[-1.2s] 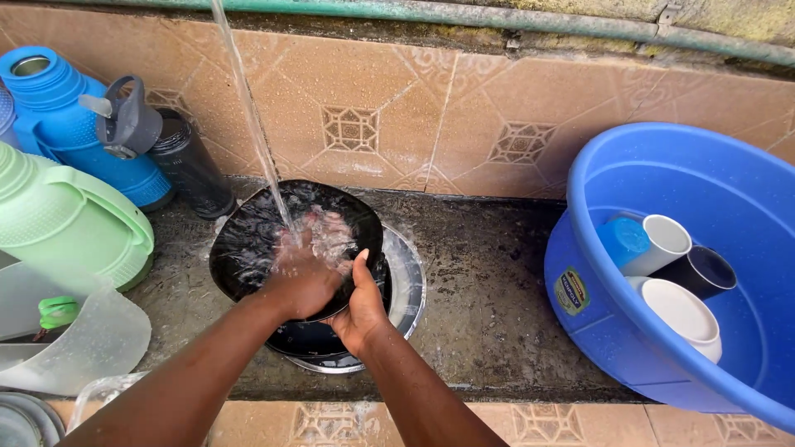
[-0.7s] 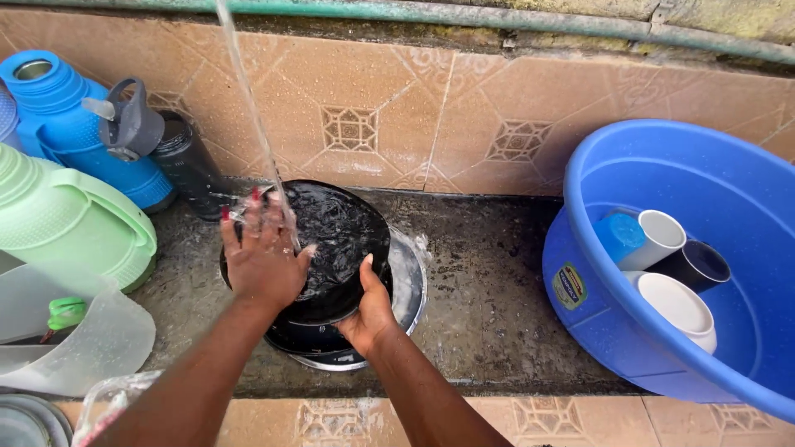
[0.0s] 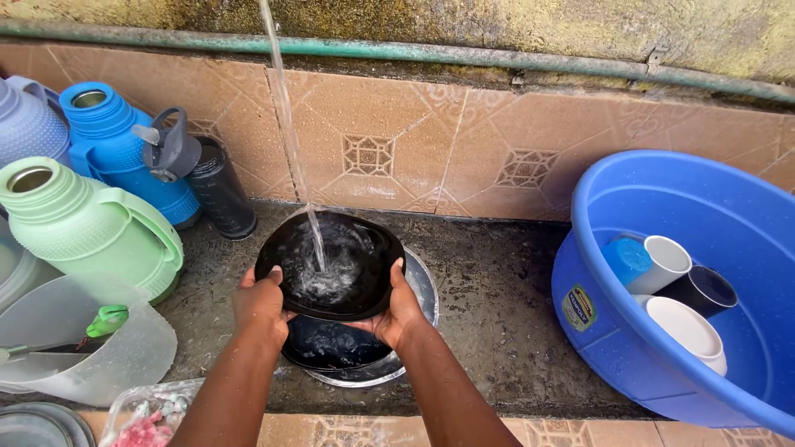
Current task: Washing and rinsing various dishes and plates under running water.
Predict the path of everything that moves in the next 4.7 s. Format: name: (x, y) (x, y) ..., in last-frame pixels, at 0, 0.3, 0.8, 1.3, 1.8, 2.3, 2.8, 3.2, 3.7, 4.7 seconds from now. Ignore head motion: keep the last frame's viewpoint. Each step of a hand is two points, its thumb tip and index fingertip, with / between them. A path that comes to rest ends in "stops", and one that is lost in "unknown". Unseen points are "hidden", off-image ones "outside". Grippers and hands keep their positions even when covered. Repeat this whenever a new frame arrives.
black glossy plate: (330, 264) (333, 262) (346, 261) (354, 258) (350, 260) (337, 258) (340, 252) (335, 242) (321, 280) (327, 265)
left hand: (279, 269)/(270, 262) (278, 269)/(277, 260) (293, 279)/(287, 272) (293, 271)/(283, 274) (346, 286)/(321, 252) (390, 305)/(388, 262) (362, 297)/(357, 286) (292, 214)/(310, 217) (329, 185)/(336, 187) (329, 167)/(329, 172)
right hand: (398, 259)/(361, 275) (392, 260)/(368, 275) (401, 255)/(380, 268) (411, 257)/(393, 268) (410, 260)/(387, 269) (408, 261)/(381, 268) (418, 242)/(370, 258) (413, 258)/(384, 257) (382, 246)/(370, 246) (362, 199)/(358, 220)

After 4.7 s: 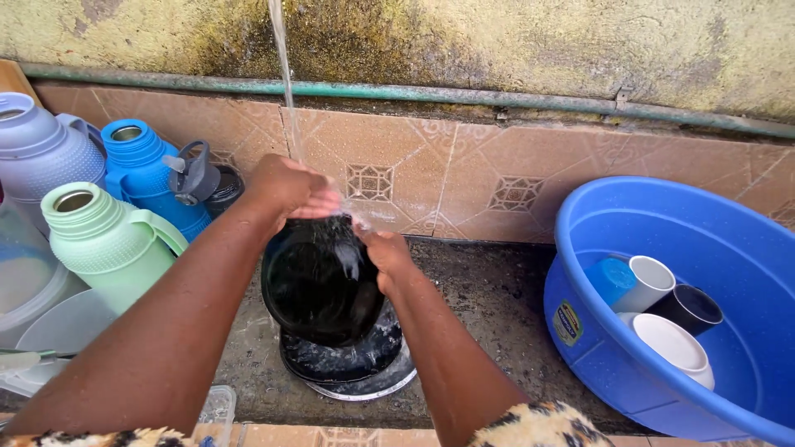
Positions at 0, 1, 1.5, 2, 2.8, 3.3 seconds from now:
black glossy plate: (323, 278) (311, 255) (343, 292) (505, 196) (622, 251) (600, 281)
left hand: (324, 190)/(324, 194) (292, 282)/(303, 280) (307, 298)/(298, 272) (479, 255)/(487, 187) (675, 298)/(627, 211) (659, 339)/(619, 263)
right hand: (355, 218)/(351, 237) (323, 334)/(304, 315) (337, 396)/(354, 311) (527, 186)/(491, 192) (624, 218)/(612, 226) (609, 258)/(595, 270)

